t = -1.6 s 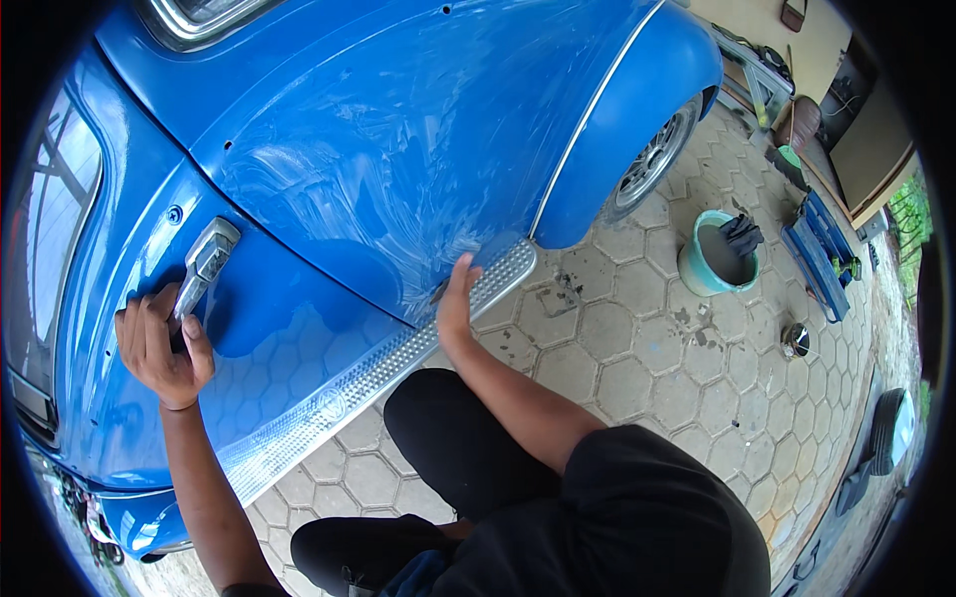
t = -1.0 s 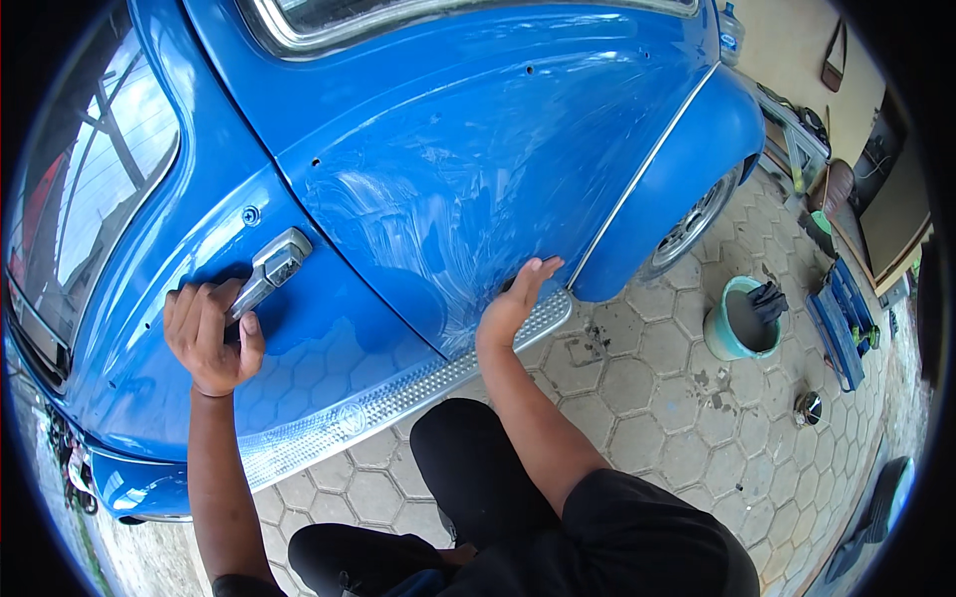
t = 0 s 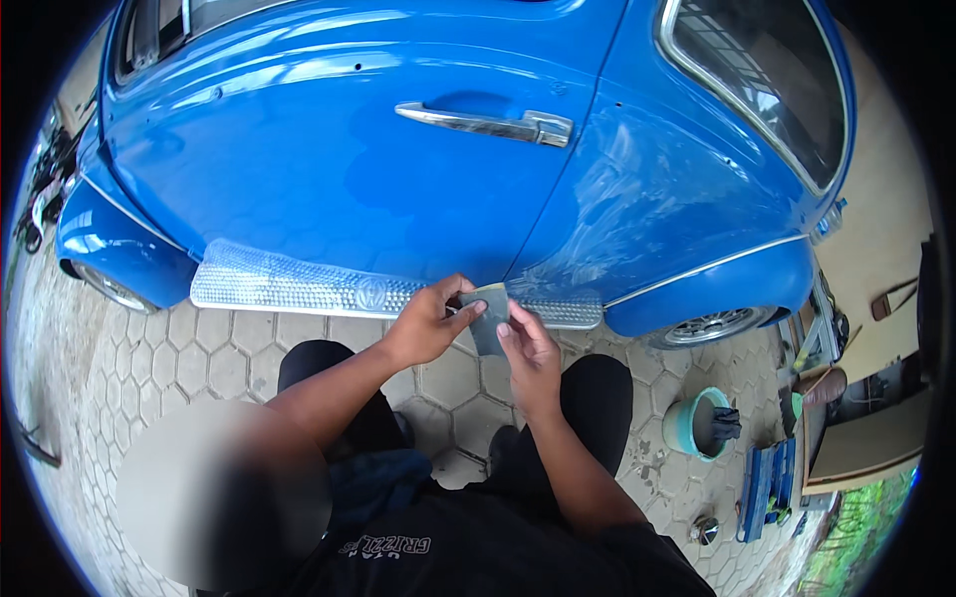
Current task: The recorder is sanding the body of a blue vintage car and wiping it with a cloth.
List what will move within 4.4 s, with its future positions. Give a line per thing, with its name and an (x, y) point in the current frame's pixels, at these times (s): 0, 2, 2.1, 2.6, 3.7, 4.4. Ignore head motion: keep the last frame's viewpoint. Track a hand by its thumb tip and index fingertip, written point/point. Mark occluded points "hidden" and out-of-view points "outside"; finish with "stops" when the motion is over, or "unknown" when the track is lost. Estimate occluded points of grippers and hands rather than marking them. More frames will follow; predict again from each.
small gray sandpaper piece: (487, 315) (453, 301) (452, 304) (429, 304) (439, 322) (457, 317)
blue microfiber cloth: (373, 482) (584, 96) (588, 99) (761, 223) (755, 254) (591, 246)
left hand: (482, 309)/(474, 301) (455, 303)/(449, 288) (454, 303)/(449, 290) (434, 303)/(428, 293) (437, 323)/(432, 310) (454, 317)/(455, 303)
right hand: (503, 325)/(511, 295) (521, 106)/(525, 41) (533, 112)/(539, 49) (764, 202)/(785, 197) (782, 224)/(786, 241) (554, 227)/(601, 236)

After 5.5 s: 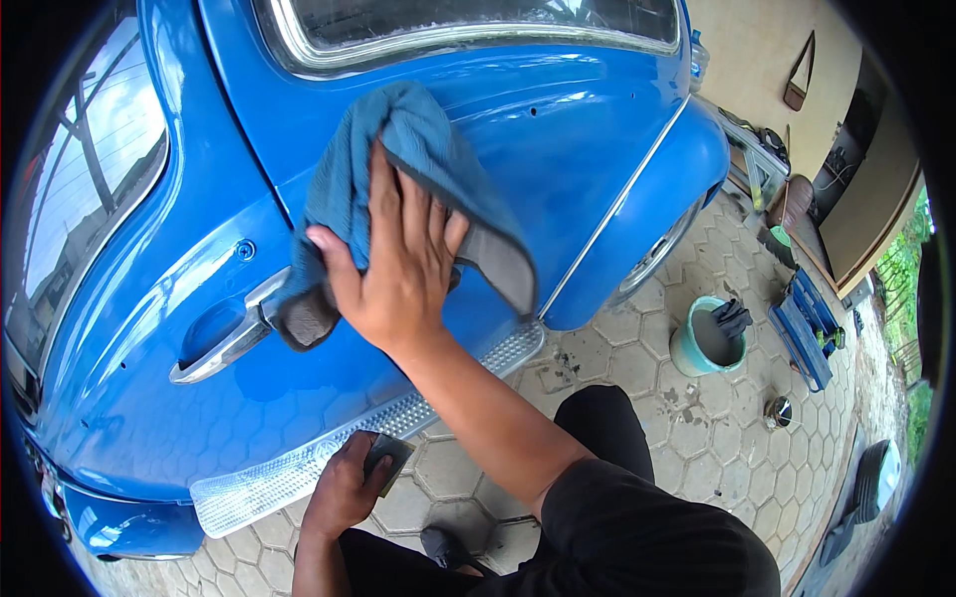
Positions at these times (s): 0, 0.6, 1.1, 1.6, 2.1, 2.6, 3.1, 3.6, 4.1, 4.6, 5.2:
small gray sandpaper piece: (388, 460) (388, 450) (376, 452) (361, 466) (392, 452) (399, 446) (399, 438) (380, 445) (377, 457) (367, 466) (369, 480)
blue microfiber cloth: (406, 201) (517, 335) (623, 153) (675, 138) (365, 189) (330, 204) (274, 253) (402, 192) (410, 209) (499, 254) (489, 258)
left hand: (388, 463)/(377, 446) (389, 452)/(375, 431) (378, 455)/(364, 441) (365, 469)/(352, 456) (395, 460)/(381, 438) (401, 458)/(390, 433) (401, 448)/(390, 421) (382, 456)/(371, 436) (378, 467)/(366, 445) (370, 475)/(358, 455) (372, 483)/(360, 469)
right hand: (326, 234)/(408, 151) (527, 304)/(532, 302) (634, 106)/(650, 145) (665, 94)/(675, 101) (312, 265)/(309, 192) (327, 279)/(302, 250) (284, 328)/(276, 306) (382, 237)/(368, 193) (375, 253)/(377, 192) (452, 290)/(479, 234) (452, 295)/(469, 241)

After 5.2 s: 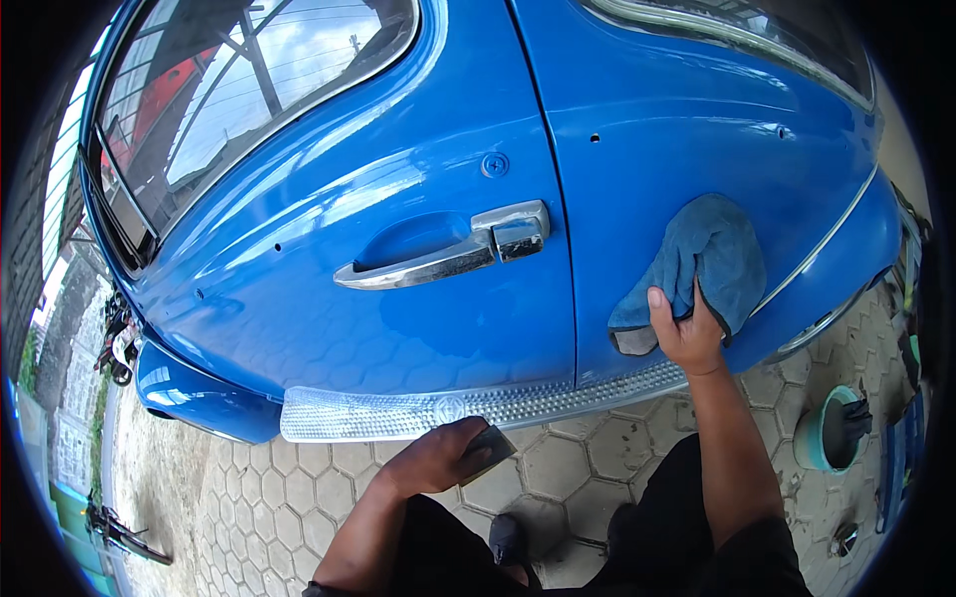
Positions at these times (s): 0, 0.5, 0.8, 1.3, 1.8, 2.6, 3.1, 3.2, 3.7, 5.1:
small gray sandpaper piece: (487, 451) (496, 449) (496, 449) (495, 449) (502, 439) (556, 458) (543, 461) (544, 462) (540, 464) (524, 459)
blue microfiber cloth: (699, 270) (699, 271) (699, 271) (701, 271) (708, 269) (558, 433) (552, 433) (554, 432) (551, 436) (533, 435)
left hand: (490, 455)/(483, 436) (498, 453)/(492, 432) (499, 453)/(492, 433) (497, 453)/(491, 433) (502, 447)/(501, 428) (553, 463)/(558, 442) (541, 467)/(550, 441) (540, 468)/(548, 443) (534, 470)/(543, 443) (522, 463)/(517, 447)
right hand: (652, 295)/(685, 246) (656, 297)/(683, 245) (656, 298)/(682, 247) (655, 298)/(680, 245) (676, 294)/(689, 251) (567, 234)/(557, 212) (563, 237)/(553, 224) (564, 237)/(555, 222) (553, 244)/(548, 217) (600, 214)/(598, 174)

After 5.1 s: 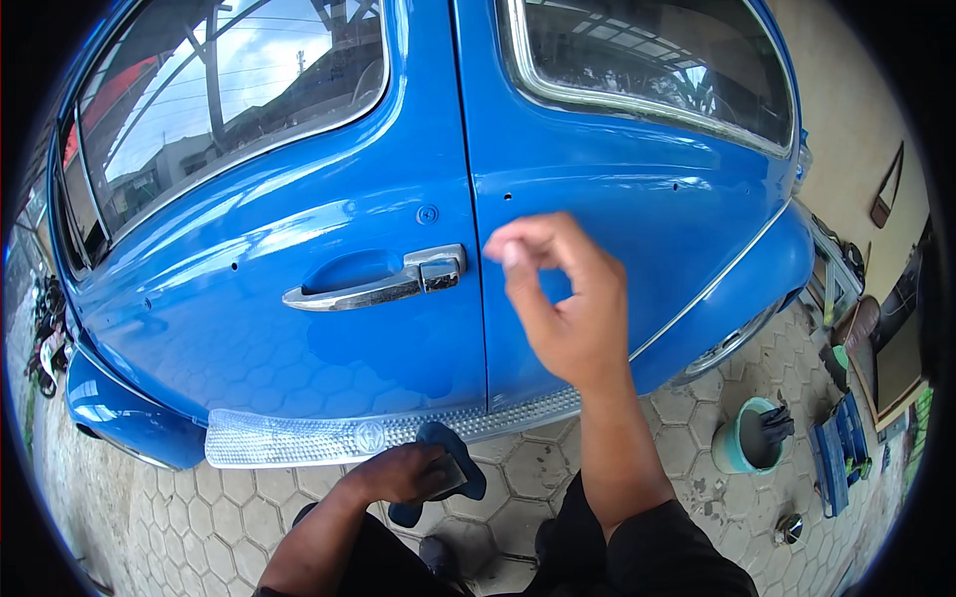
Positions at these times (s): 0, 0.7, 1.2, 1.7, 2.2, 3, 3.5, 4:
small gray sandpaper piece: (445, 476) (429, 476) (437, 473) (440, 473) (437, 474) (428, 481) (425, 482) (411, 504)
blue microfiber cloth: (451, 454) (444, 454) (449, 452) (451, 450) (448, 453) (442, 477) (455, 476) (437, 487)
left hand: (443, 480)/(437, 466) (432, 479)/(425, 466) (438, 478)/(434, 462) (440, 479)/(434, 463) (435, 481)/(428, 464) (432, 479)/(429, 465) (426, 478)/(418, 465) (413, 500)/(401, 489)
right hand: (508, 255)/(509, 223) (524, 219)/(616, 156) (465, 283)/(463, 194) (499, 302)/(496, 276) (465, 275)/(531, 191) (490, 294)/(542, 222) (566, 431)/(570, 395) (727, 455)/(723, 459)

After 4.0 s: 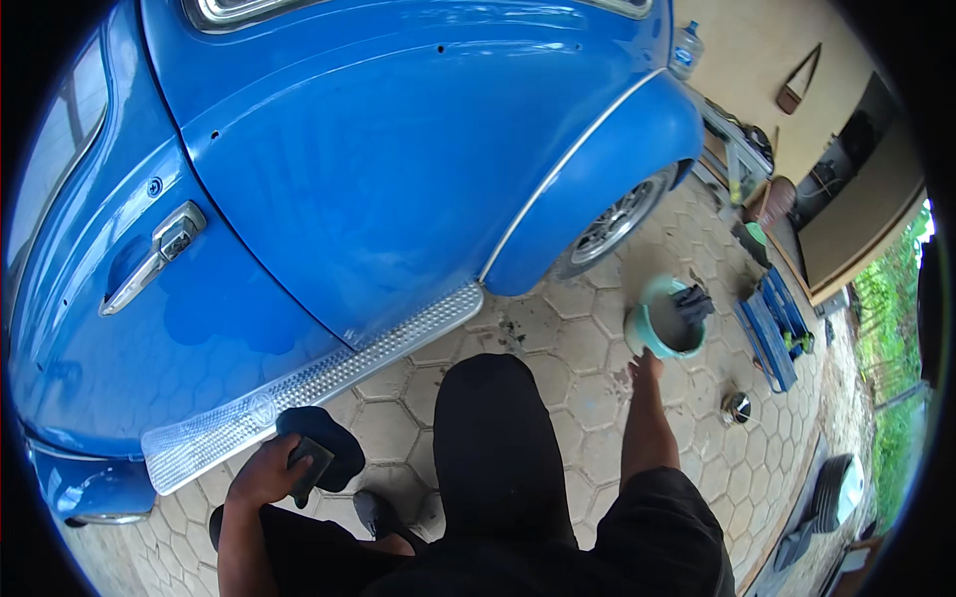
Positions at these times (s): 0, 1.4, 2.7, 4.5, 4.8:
small gray sandpaper piece: (309, 467) (321, 471) (331, 458) (235, 408) (237, 412)
blue microfiber cloth: (327, 443) (326, 444) (347, 414) (366, 351) (451, 261)
teal bucket with dark rag on its rim: (668, 319) (645, 361) (608, 430) (616, 419) (616, 419)
left hand: (308, 463)/(296, 455) (317, 480)/(308, 465) (332, 456)/(321, 443) (231, 396)/(236, 395) (231, 400)/(236, 398)
right hand: (644, 341)/(642, 346) (654, 391)/(646, 393) (618, 404)/(616, 401) (355, 347)/(383, 338) (445, 252)/(463, 249)

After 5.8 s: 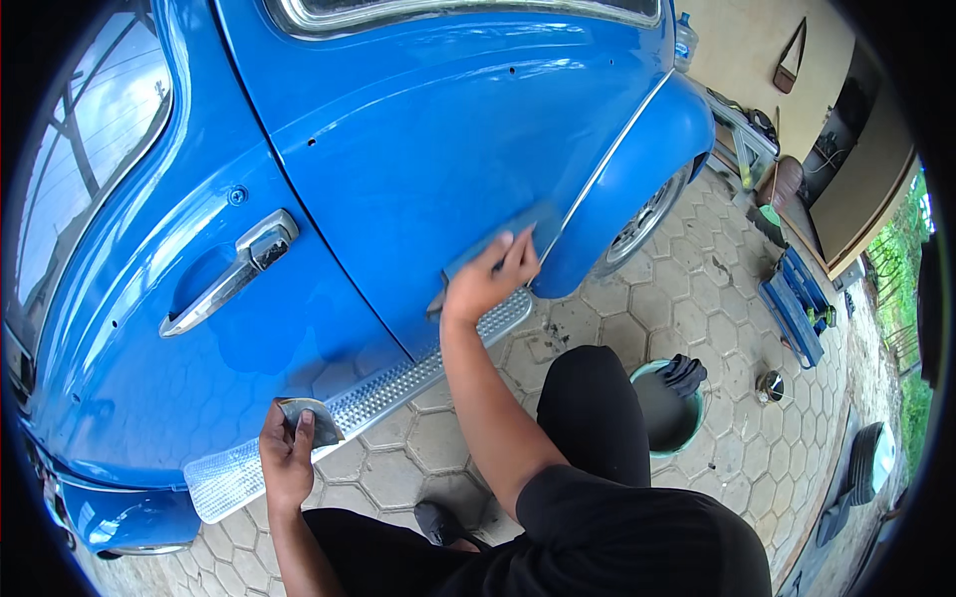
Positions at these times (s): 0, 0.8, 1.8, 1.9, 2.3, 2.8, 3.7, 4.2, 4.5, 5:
small gray sandpaper piece: (311, 422) (308, 425) (302, 447) (311, 450) (325, 450) (342, 455) (383, 465) (372, 469) (372, 467) (338, 431)
blue microfiber cloth: (505, 251) (518, 286) (624, 142) (610, 158) (491, 275) (331, 404) (434, 570) stops
left hand: (306, 412)/(308, 413) (305, 419)/(306, 420) (299, 437)/(298, 436) (311, 442)/(310, 442) (327, 441)/(322, 443) (272, 430)/(269, 429) (381, 463)/(378, 458) (369, 465)/(367, 461) (369, 465)/(368, 459) (336, 434)/(333, 427)
right hand: (505, 238)/(529, 229) (527, 266)/(540, 263) (601, 124)/(627, 116) (579, 158)/(609, 144) (473, 308)/(480, 275) (387, 498)/(348, 479) (485, 269)/(533, 238) (469, 276)/(527, 237) (462, 281)/(523, 239) (370, 453)/(353, 412)

